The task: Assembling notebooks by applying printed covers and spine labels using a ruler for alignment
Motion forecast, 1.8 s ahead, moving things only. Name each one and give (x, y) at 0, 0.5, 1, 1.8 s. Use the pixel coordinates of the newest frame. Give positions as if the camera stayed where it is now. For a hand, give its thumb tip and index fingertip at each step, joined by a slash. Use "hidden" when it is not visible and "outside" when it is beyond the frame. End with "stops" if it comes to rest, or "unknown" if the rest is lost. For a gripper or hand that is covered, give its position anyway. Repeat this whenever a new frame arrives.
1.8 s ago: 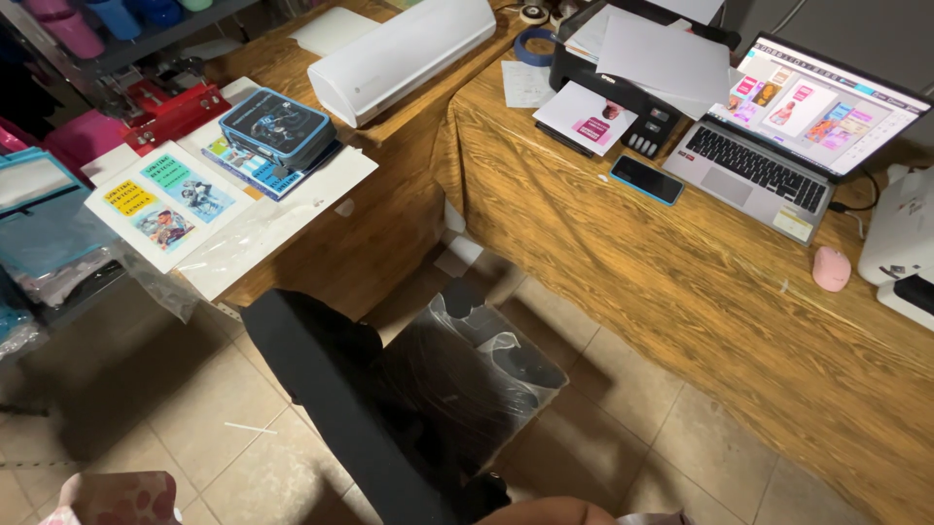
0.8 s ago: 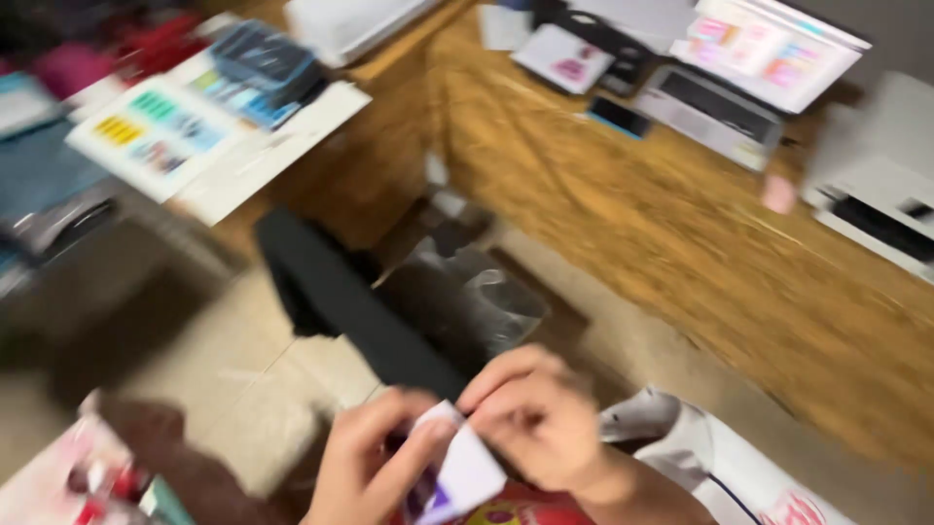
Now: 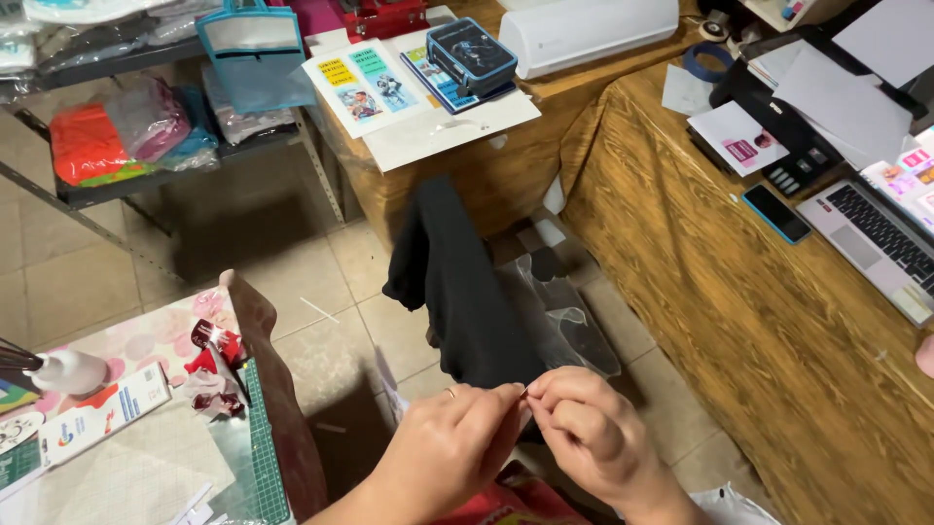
right hand: (534, 405)/(561, 419) (530, 407)/(553, 423) (532, 408)/(555, 423) (550, 416)/(532, 427)

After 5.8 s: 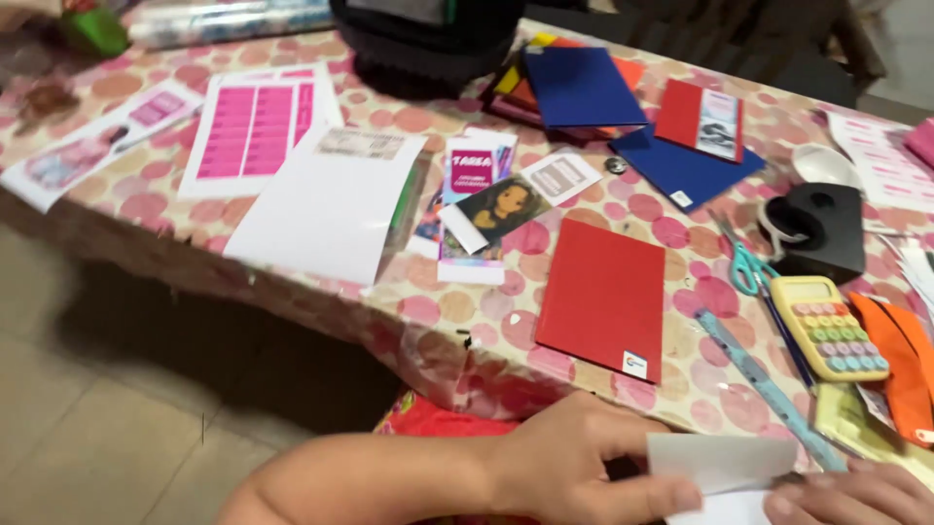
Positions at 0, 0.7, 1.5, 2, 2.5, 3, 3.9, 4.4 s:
purple MÚSICA printed label: (722, 478) (679, 290) (639, 302) (633, 293) (628, 286) (640, 298) stops
left hand: (687, 497)/(675, 484) (667, 234)/(664, 191) (663, 281)/(642, 260) (655, 260)/(641, 249) (649, 250)/(634, 247) (656, 272)/(642, 265) (655, 269)/(630, 239) (642, 283)/(628, 250)
right hand: (787, 513)/(767, 488) (735, 343)/(729, 308) (691, 241)/(704, 231) (678, 229)/(682, 219) (679, 227)/(680, 217) (670, 231)/(672, 222) stops

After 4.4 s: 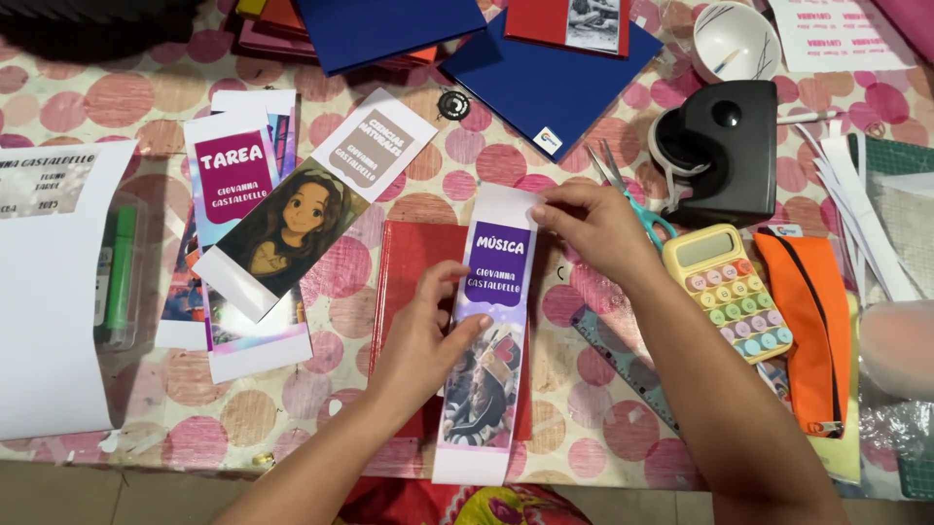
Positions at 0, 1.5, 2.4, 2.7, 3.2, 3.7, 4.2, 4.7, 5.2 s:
purple MÚSICA printed label: (487, 334) (487, 325) (489, 309) (490, 307) (490, 312) (490, 308) stops
left hand: (488, 326)/(468, 271) (484, 316)/(483, 285) (482, 322)/(481, 293) (482, 323)/(482, 292) (483, 316)/(485, 288) stops
right hand: (531, 223)/(531, 209) (510, 209)/(515, 206) stops

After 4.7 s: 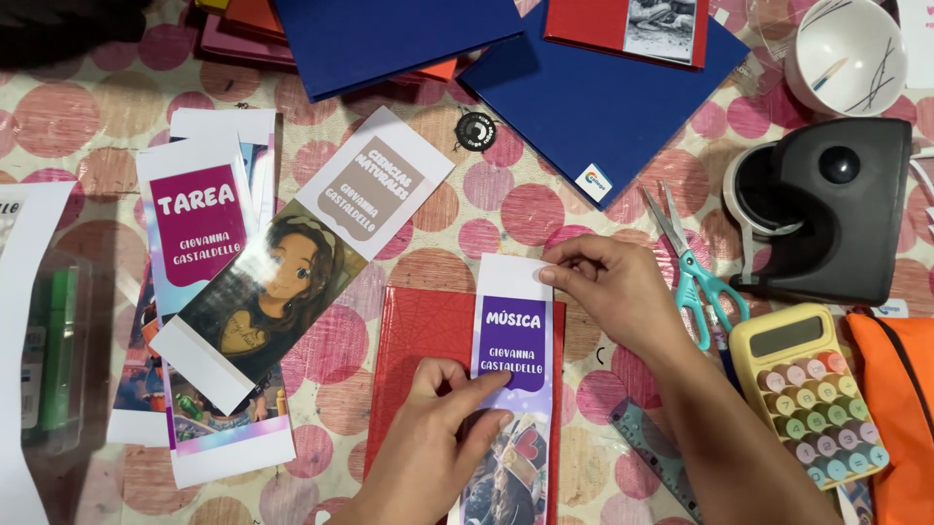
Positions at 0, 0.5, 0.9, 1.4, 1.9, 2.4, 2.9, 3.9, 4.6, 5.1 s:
purple MÚSICA printed label: (509, 405) (511, 404) (513, 406) (510, 407) (509, 410) (503, 419) (498, 425) outside outside outside
translucent blue ruler: (657, 456) (657, 456) (657, 456) (657, 456) (657, 456) (657, 456) (657, 456) (711, 426) (603, 347) (599, 360)
left hand: (502, 417)/(505, 376) (503, 416)/(505, 375) (502, 415)/(506, 374) (502, 417)/(504, 373) (502, 416)/(506, 374) (501, 416)/(504, 376) (502, 412)/(503, 369) (496, 412)/(466, 396) (498, 414)/(463, 388) (447, 425)/(444, 412)
right hand: (539, 274)/(544, 268) (539, 273)/(543, 268) (539, 273)/(542, 269) (539, 274)/(543, 268) (537, 280)/(540, 264) (525, 305)/(557, 245) (512, 277)/(552, 237) (719, 346)/(706, 336) (534, 334)/(511, 315) (529, 351)/(508, 331)

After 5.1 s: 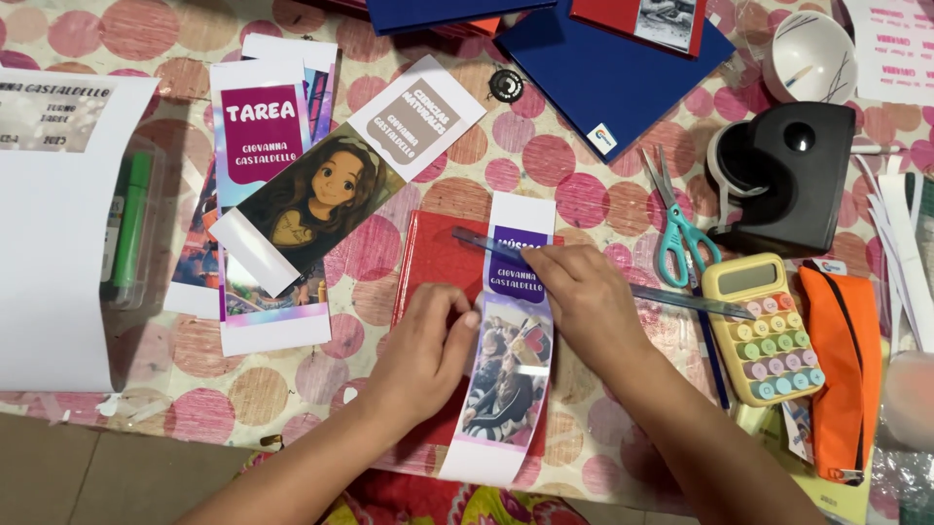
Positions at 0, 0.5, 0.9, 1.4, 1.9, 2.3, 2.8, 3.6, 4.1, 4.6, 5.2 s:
purple MÚSICA printed label: (508, 338) (499, 341) (499, 341) (499, 341) (454, 340) (450, 333) (456, 317) (453, 321) stops
translucent blue ruler: (601, 277) (644, 265) (601, 409) (624, 354) (564, 297) (562, 305) (557, 314) (554, 323) (553, 342) (553, 350) (551, 355)
plain red hardcover notebook: (473, 332) (473, 332) (473, 332) (430, 348) (431, 349) stops
left hand: (473, 318)/(469, 312) (429, 370)/(433, 352) (429, 383)/(428, 372) (419, 391)/(439, 349) (418, 368)/(414, 374) (424, 370)/(414, 377) (420, 388)/(412, 388) (426, 416)/(444, 397) (425, 414)/(441, 401) (433, 419)/(444, 401) (436, 408)/(444, 392)
right hand: (542, 273)/(525, 254) (582, 249)/(572, 236) (595, 370)/(583, 375) (613, 325)/(611, 283) (530, 288)/(507, 268) (531, 302)/(505, 281) (537, 326)/(502, 294) (529, 334)/(499, 304) (523, 351)/(495, 320) (523, 358)/(494, 328) (525, 369)/(506, 340)

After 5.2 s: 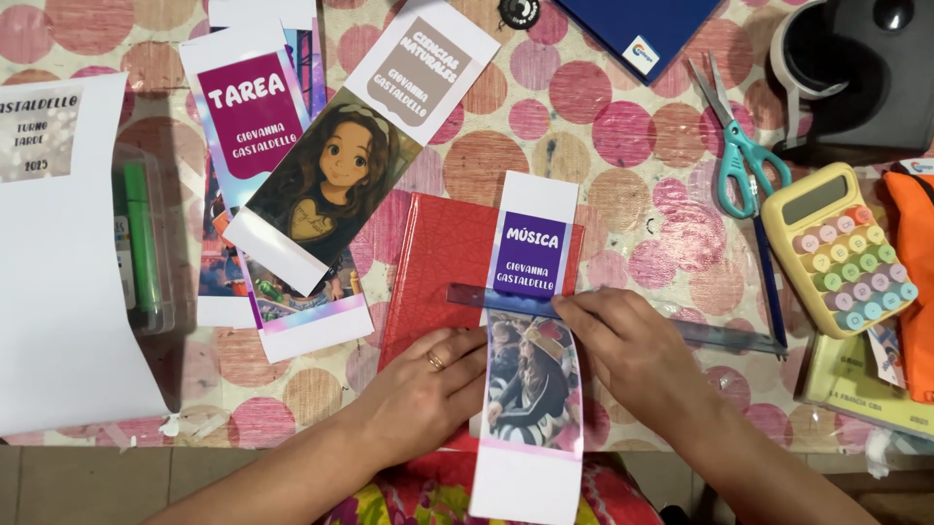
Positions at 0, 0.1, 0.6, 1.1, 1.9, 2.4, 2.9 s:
translucent blue ruler: (616, 319) (615, 321) (614, 329) (614, 339) (614, 342) (614, 349) (609, 361)
left hand: (495, 388)/(500, 369) (487, 386)/(500, 371) (487, 394)/(491, 383) (493, 398)/(495, 386) (469, 419)/(487, 398) (480, 425)/(488, 407) (479, 420)/(493, 394)
right hand: (580, 331)/(557, 304) (579, 333)/(555, 303) (583, 336)/(552, 312) (581, 346)/(552, 323) (578, 349)/(554, 321) (578, 359)/(550, 329) (577, 365)/(548, 341)

